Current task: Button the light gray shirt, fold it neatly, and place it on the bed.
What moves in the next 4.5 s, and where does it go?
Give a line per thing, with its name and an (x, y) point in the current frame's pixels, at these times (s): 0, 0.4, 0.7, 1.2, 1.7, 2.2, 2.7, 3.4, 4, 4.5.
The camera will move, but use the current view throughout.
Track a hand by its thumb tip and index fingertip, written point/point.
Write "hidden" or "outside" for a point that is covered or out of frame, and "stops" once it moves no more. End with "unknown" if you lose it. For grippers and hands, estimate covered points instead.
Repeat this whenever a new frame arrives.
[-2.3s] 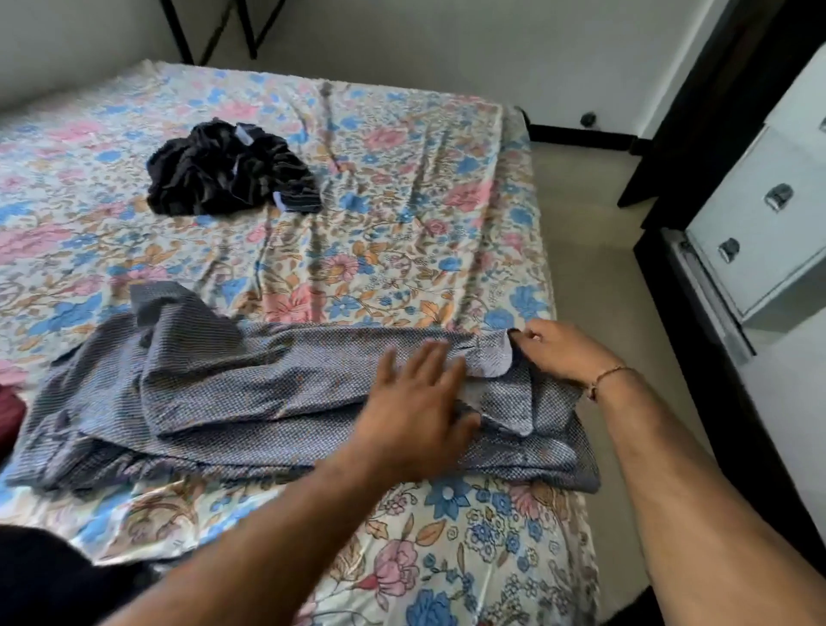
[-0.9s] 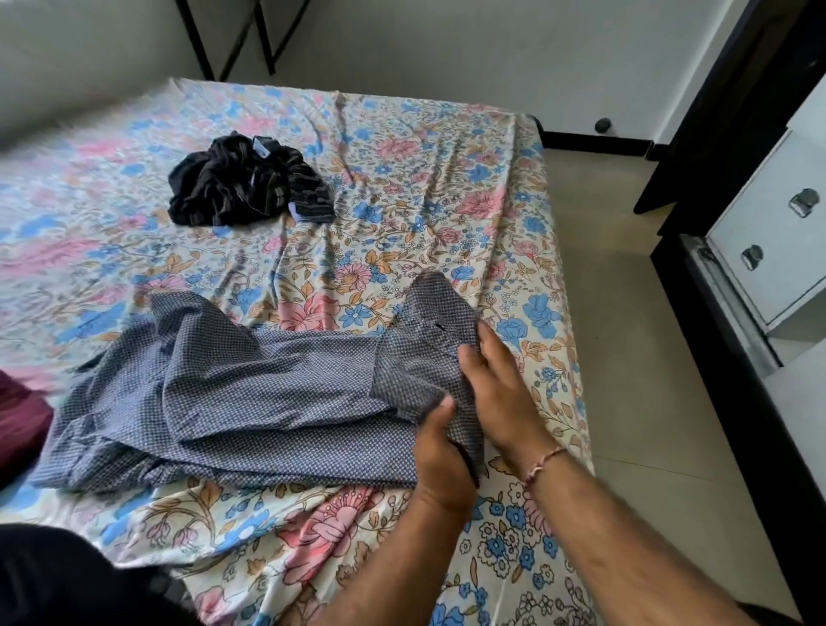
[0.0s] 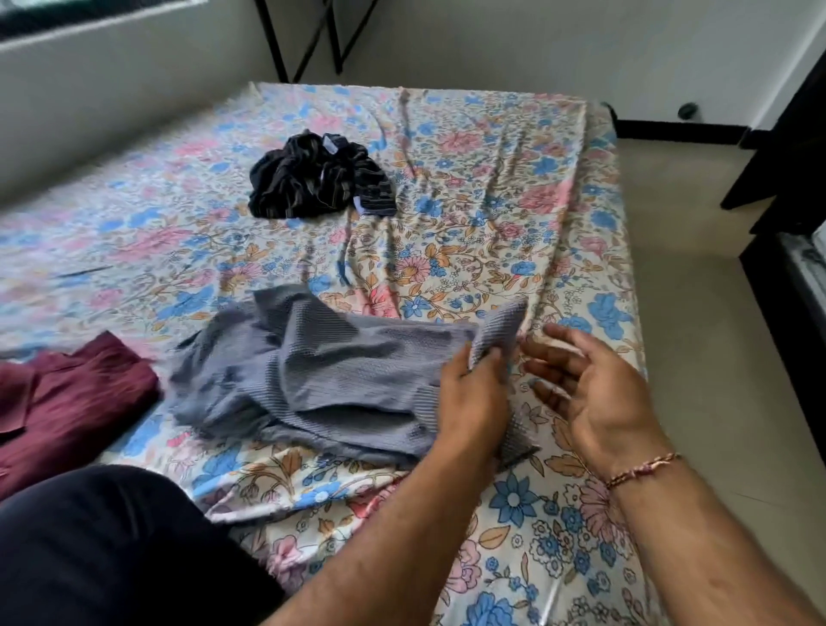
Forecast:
light gray checked shirt: (348, 381) (393, 382) (389, 385) (394, 391) (376, 399) (325, 310) (351, 376) (334, 379) (341, 381) (355, 382)
left hand: (490, 357)/(496, 346) (467, 352)/(476, 350) (536, 383)/(509, 349) (488, 368)/(493, 342) (298, 330)/(302, 311) (318, 300)/(373, 319) (345, 346)/(345, 368) (322, 344)/(289, 302) (332, 332)/(328, 338) (360, 286)/(360, 290)
right hand: (570, 340)/(537, 336) (526, 394)/(521, 364) (523, 354)/(537, 343) (559, 338)/(537, 329) (450, 397)/(469, 366) (369, 338)/(360, 303) (387, 426)/(395, 370) (376, 301)/(399, 297) (418, 351)/(418, 322) (408, 362)/(405, 349)

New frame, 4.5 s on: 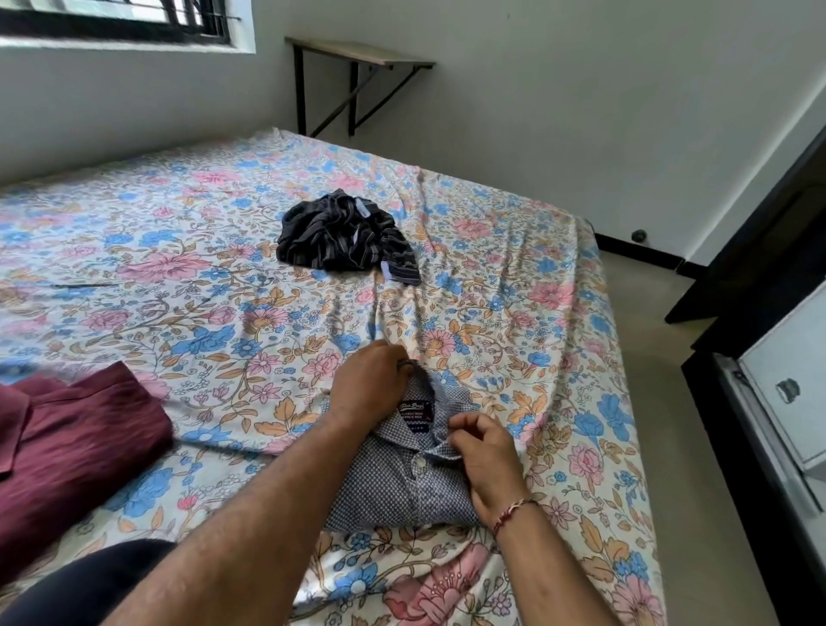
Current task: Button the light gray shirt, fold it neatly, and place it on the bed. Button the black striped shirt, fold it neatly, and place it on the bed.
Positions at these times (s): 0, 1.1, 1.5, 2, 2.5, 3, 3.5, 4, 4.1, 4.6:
light gray checked shirt: (410, 462) (377, 454) (395, 428) outside hidden hidden hidden hidden hidden hidden
left hand: (410, 359)/(404, 361) (335, 428)/(307, 417) (362, 436)/(364, 446) unknown
right hand: (450, 443)/(448, 429) (410, 457)/(421, 406) (428, 481)/(427, 405) unknown

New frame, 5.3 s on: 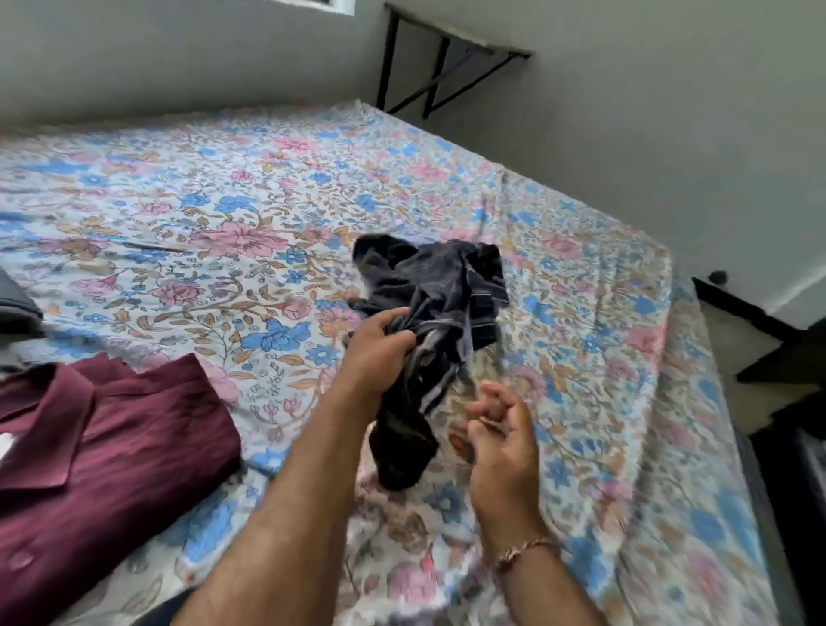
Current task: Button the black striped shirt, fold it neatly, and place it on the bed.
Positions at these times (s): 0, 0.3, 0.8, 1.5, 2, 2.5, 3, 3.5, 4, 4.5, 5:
black striped shirt: (429, 323) (486, 432) (472, 496) outside outside outside outside hidden hidden hidden outside
left hand: (411, 345)/(429, 319) (466, 430)/(509, 408) (445, 424)/(413, 347) outside (794, 208)/(778, 225) outside unknown
right hand: (467, 417)/(472, 388) (536, 415)/(585, 397) (601, 533)/(577, 459) outside outside unknown

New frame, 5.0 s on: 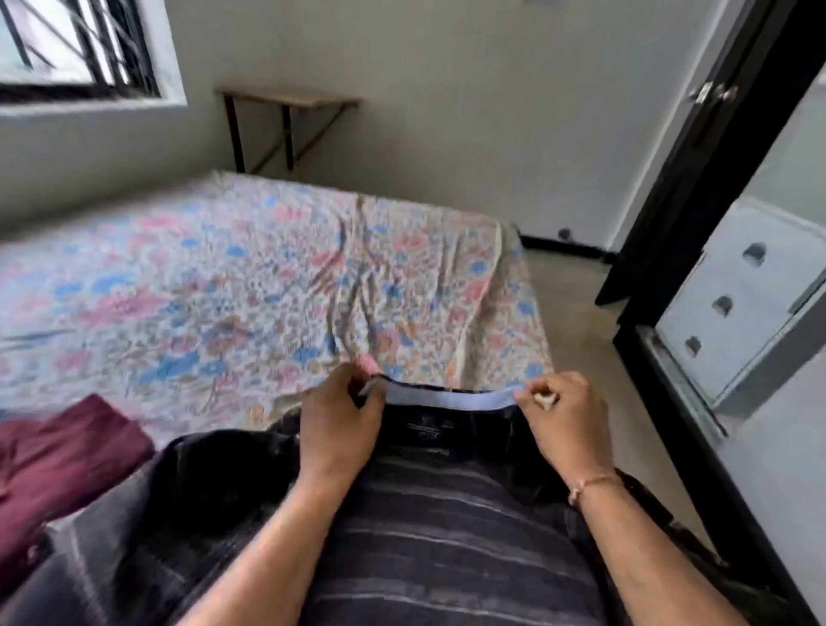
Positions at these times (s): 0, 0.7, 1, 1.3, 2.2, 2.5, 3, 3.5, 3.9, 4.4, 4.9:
black striped shirt: (445, 529) (455, 603) (459, 590) (454, 583) (444, 603) (446, 604) (443, 606) (441, 608) (440, 610) (444, 610) (443, 602)
left hand: (377, 375)/(371, 384) (450, 473)/(467, 478) (464, 494)/(462, 481) (454, 474)/(452, 478) (448, 464)/(444, 480) (452, 464)/(451, 479) (447, 465)/(444, 473) (443, 480)/(442, 491) (435, 482)/(440, 498) (441, 478)/(430, 496) (447, 475)/(443, 489)
right hand: (518, 392)/(524, 400) (483, 490)/(488, 485) (464, 490)/(466, 490) (465, 472)/(462, 479) (462, 479)/(462, 472) (462, 479)/(463, 472) (455, 482)/(458, 473) (454, 487)/(454, 479) (447, 495)/(441, 481) (451, 495)/(451, 474) (454, 490)/(456, 478)

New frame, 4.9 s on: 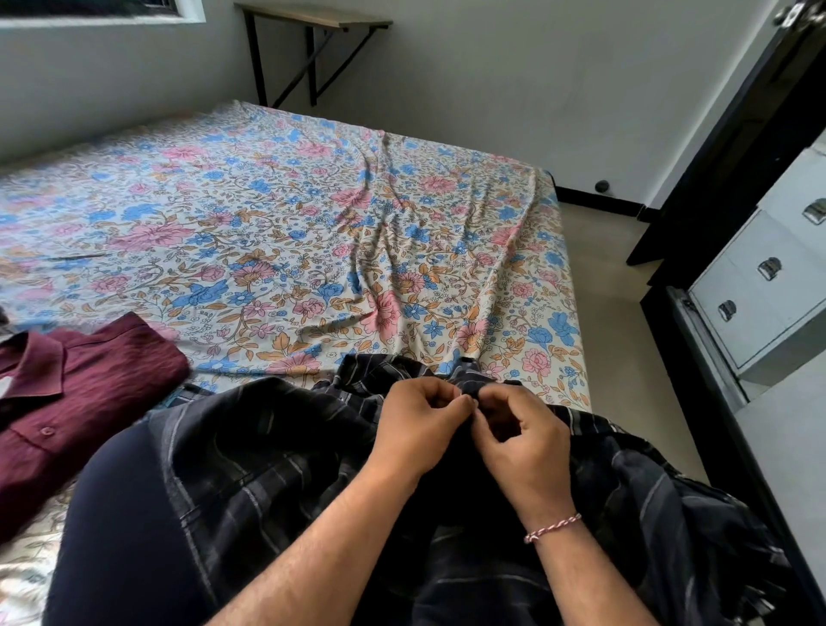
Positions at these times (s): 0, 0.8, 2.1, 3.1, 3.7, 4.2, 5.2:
black striped shirt: (458, 510) (469, 520) (448, 523) (456, 534) (455, 534) (455, 533) (446, 528)
left hand: (468, 400)/(464, 412) (486, 421)/(489, 391) (436, 417)/(450, 413) (462, 429)/(473, 422) (466, 430)/(464, 417) (466, 429)/(463, 421) (455, 423)/(461, 433)
right hand: (475, 414)/(478, 403) (495, 395)/(483, 384) (479, 447)/(486, 464) (477, 440)/(487, 447) (472, 439)/(476, 438) (477, 440)/(478, 428) (465, 442)/(463, 421)

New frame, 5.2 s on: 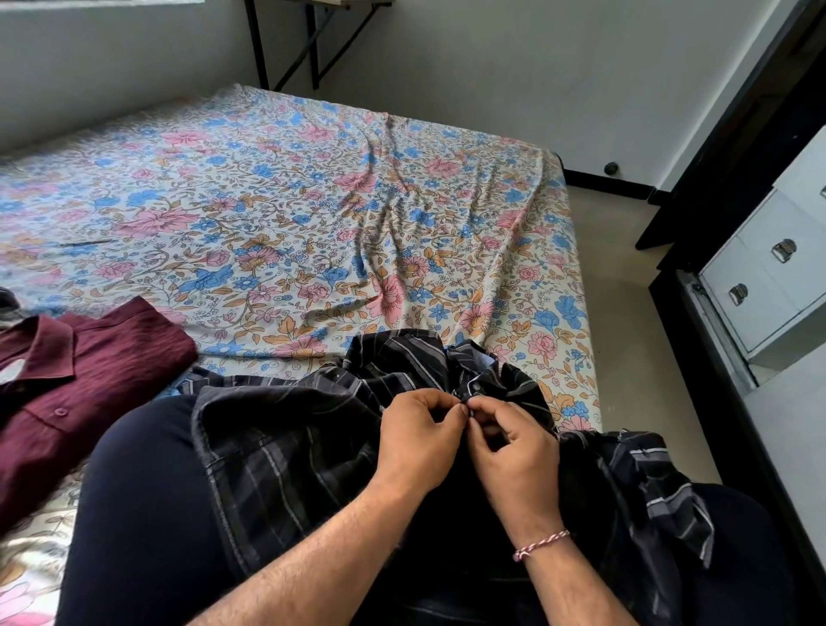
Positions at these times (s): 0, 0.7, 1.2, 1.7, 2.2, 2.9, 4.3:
black striped shirt: (452, 506) (457, 505) (461, 513) (445, 454) (496, 352) (475, 461) (460, 474)
left hand: (460, 404)/(467, 413) (459, 399)/(464, 413) (461, 429)/(481, 403) (447, 329)/(453, 326) (469, 245)/(470, 234) (439, 373)/(453, 362) (476, 405)/(471, 400)
right hand: (470, 422)/(468, 402) (473, 414)/(471, 400) (488, 398)/(487, 411) (552, 383)/(564, 397) (563, 249)/(585, 260) (536, 420)/(538, 427) (483, 416)/(501, 372)

